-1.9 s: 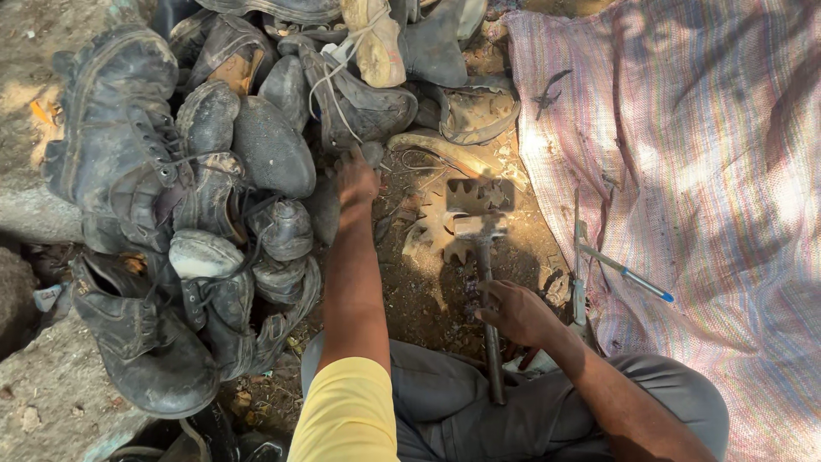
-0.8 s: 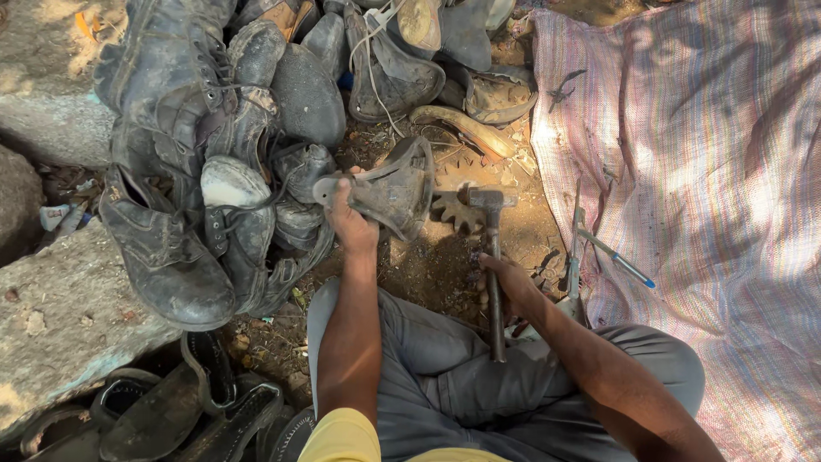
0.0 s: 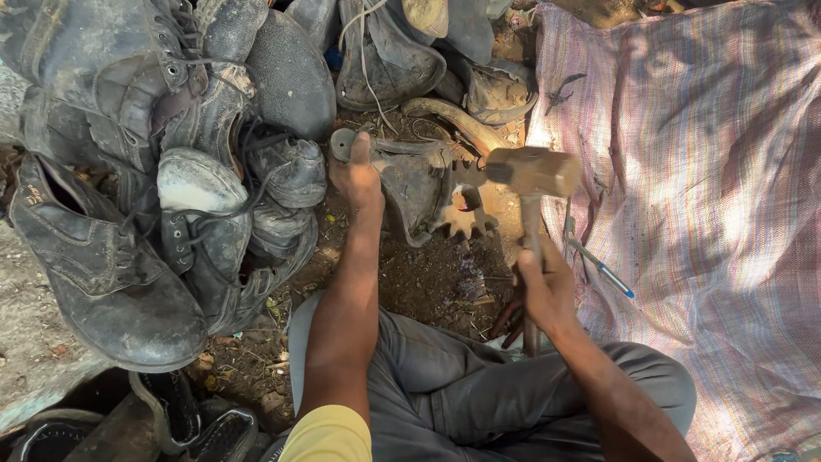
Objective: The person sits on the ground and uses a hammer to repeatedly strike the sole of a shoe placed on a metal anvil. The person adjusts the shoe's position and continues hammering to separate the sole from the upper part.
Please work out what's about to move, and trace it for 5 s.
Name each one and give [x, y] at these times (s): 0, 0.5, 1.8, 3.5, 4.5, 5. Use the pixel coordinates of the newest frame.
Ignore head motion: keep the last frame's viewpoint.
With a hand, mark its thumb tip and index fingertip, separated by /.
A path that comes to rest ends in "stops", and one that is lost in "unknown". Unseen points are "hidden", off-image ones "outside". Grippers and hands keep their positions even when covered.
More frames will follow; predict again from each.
metal hammer: [531, 205] [458, 234] [674, 228] [494, 191] [460, 227] [451, 231]
left hand: [360, 137]/[354, 133] [379, 139]/[369, 138] [384, 138]/[376, 134] [372, 143]/[370, 136] [373, 150]/[374, 141] [371, 147]/[377, 144]
right hand: [523, 251]/[521, 251] [476, 239]/[492, 251] [554, 230]/[549, 219] [498, 239]/[505, 232] [495, 247]/[503, 273] [477, 254]/[491, 257]

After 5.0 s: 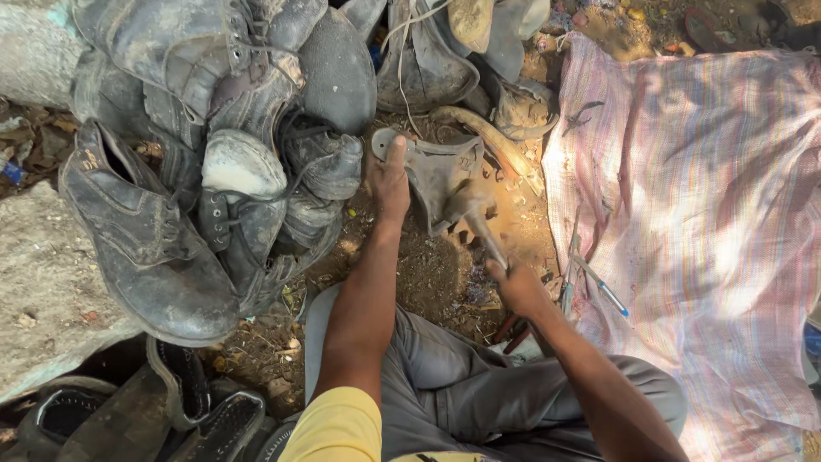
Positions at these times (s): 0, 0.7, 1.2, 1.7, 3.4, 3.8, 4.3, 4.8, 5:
metal hammer: [482, 234] [519, 293] [519, 293] [519, 293] [487, 214] [712, 165] [490, 213] [763, 245] [495, 211]
worn grey bicycle saddle cover: [436, 176] [436, 199] [471, 201] [480, 218] [430, 158] [433, 167] [434, 167] [440, 166] [446, 170]
left hand: [398, 141]/[403, 138] [364, 148]/[389, 149] [415, 169]/[405, 141] [454, 262]/[447, 207] [418, 213]/[392, 179] [411, 209]/[389, 181] [412, 211]/[390, 178] stops
right hand: [486, 258]/[497, 263] [505, 255]/[514, 258] [506, 229]/[513, 209] [532, 212]/[535, 207] [494, 222]/[490, 240] [652, 232]/[623, 229] [496, 229]/[492, 256] [719, 233]/[663, 206] [489, 225]/[488, 247]

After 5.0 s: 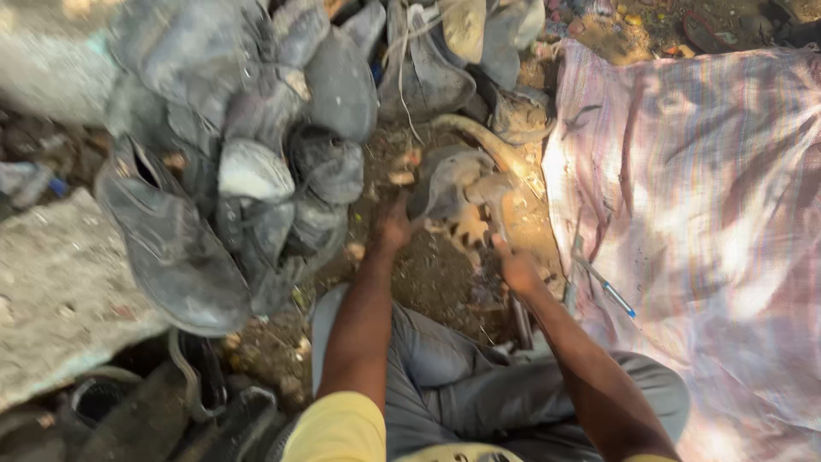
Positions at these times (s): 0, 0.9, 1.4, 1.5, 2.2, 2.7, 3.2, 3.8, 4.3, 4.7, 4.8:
metal hammer: [496, 221] [499, 208] [692, 248] [488, 224] [595, 206] [734, 220] [499, 229] [495, 289] [492, 241] stops
worn grey bicycle saddle cover: [449, 184] [441, 170] [444, 182] [441, 180] [444, 176] [441, 179] [447, 174] [443, 175] [455, 214] [442, 210] [444, 206]
left hand: [419, 222]/[401, 190] [418, 219]/[401, 192] [422, 226]/[402, 201] [422, 225]/[403, 196] [422, 224]/[401, 200] [422, 222]/[403, 198] [421, 218]/[402, 192] [437, 235]/[411, 211] [418, 228]/[396, 218] [409, 218]/[390, 217] [408, 219]/[388, 222]
right hand: [491, 234]/[491, 256] [501, 238]/[503, 267] [557, 231]/[554, 230] [495, 238]/[500, 254] [525, 239]/[530, 244] [713, 257]/[665, 247] [504, 259]/[509, 278] [481, 261]/[495, 230] [440, 276]/[451, 261] [442, 270]/[442, 261] [443, 269]/[443, 258]

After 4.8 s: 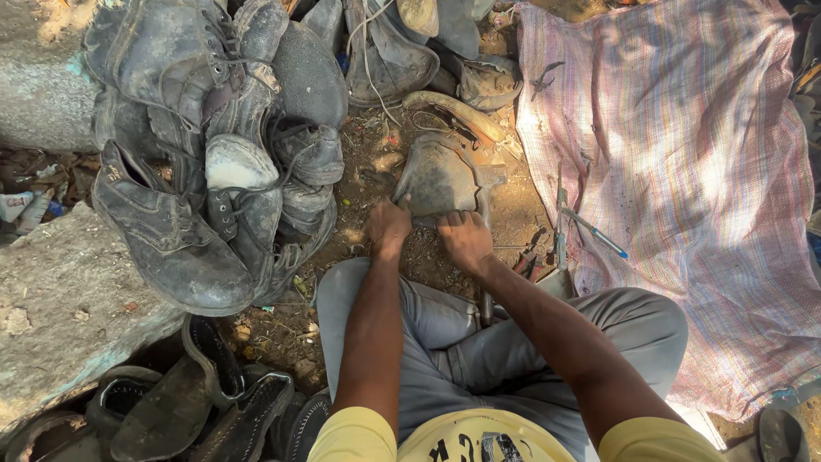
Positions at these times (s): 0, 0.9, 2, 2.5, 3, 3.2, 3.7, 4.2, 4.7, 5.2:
worn grey bicycle saddle cover: [437, 178] [456, 179] [439, 185] [421, 240] [431, 246] [433, 245] [429, 240] [425, 245] [423, 242] [424, 255]
left hand: [407, 197]/[390, 205] [415, 207]/[401, 191] [428, 208]/[382, 176] [434, 206]/[416, 197] [436, 217]/[427, 213] [441, 211]/[425, 215] [447, 181]/[418, 206] [411, 206]/[403, 202] [418, 193]/[409, 204] [430, 188]/[415, 207]
right hand: [447, 236]/[445, 226] [469, 196]/[477, 212] [490, 177]/[503, 161] [448, 207]/[451, 195] [464, 196]/[461, 202] [460, 197]/[459, 209] [461, 214]/[460, 210] [455, 209]/[454, 210] [461, 217]/[456, 216] [422, 232]/[427, 208]

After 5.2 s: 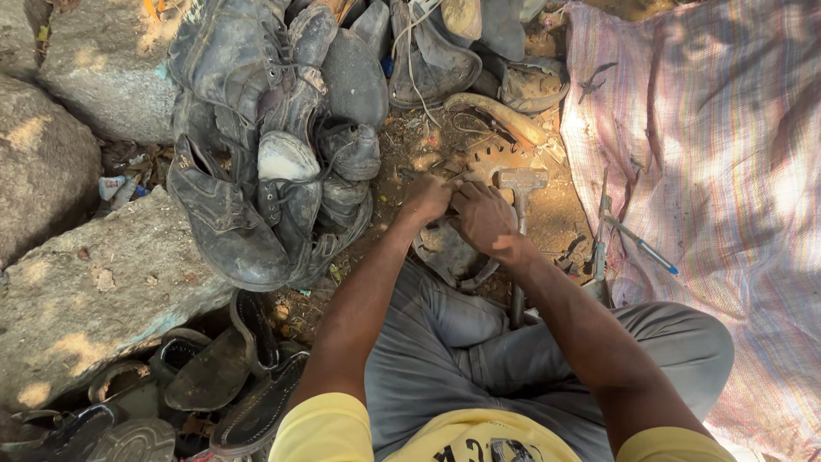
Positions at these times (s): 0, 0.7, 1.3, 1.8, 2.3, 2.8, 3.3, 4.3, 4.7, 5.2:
worn grey bicycle saddle cover: [449, 246] [459, 239] [453, 237] [488, 214] [487, 204] [427, 147] [454, 138] outside hidden hidden
rusty metal saddle base: hidden hidden hidden hidden [625, 152] [546, 259] hidden hidden hidden hidden
left hand: [460, 183]/[445, 201] [484, 188]/[472, 187] [455, 182]/[439, 188] [454, 191]/[459, 200] [461, 235]/[443, 220] [425, 186]/[404, 191] [448, 201]/[436, 186] [477, 305]/[469, 292] [473, 310]/[467, 301] [342, 265]/[328, 257]
right hand: [446, 223]/[453, 201] [458, 239]/[472, 234] [479, 260]/[475, 254] [503, 206]/[514, 192] [642, 149]/[656, 146] [571, 239]/[565, 233] [513, 173]/[521, 162] outside [421, 353]/[409, 335] [559, 273]/[553, 259]

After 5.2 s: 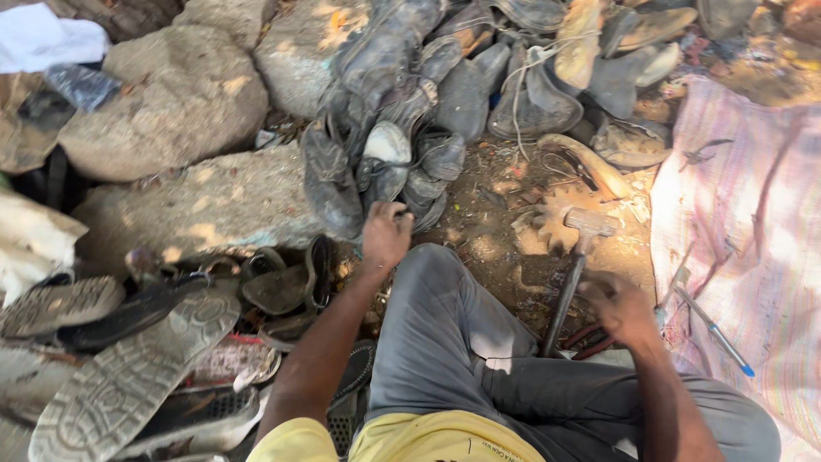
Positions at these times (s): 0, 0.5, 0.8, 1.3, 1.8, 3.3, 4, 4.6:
metal hammer: [577, 259] [577, 259] [577, 259] [577, 259] [577, 259] [570, 255] [585, 223] [711, 213]
dark grey bicycle saddle: [463, 100] [463, 100] [465, 87] [501, 157] [553, 230] [508, 206] [513, 197] [515, 199]
left hand: [411, 215]/[403, 207] [492, 136]/[476, 117] [483, 111]/[462, 78] [467, 165]/[467, 145] [513, 249]/[507, 227] [488, 211]/[477, 201] [508, 177]/[500, 171] [500, 189]/[497, 185]
right hand: [589, 284]/[590, 275] [566, 288]/[573, 278] [570, 281]/[574, 273] [581, 262]/[584, 256] [614, 247]/[621, 240] [561, 260]/[557, 267] [574, 245]/[577, 255] [626, 207]/[627, 194]

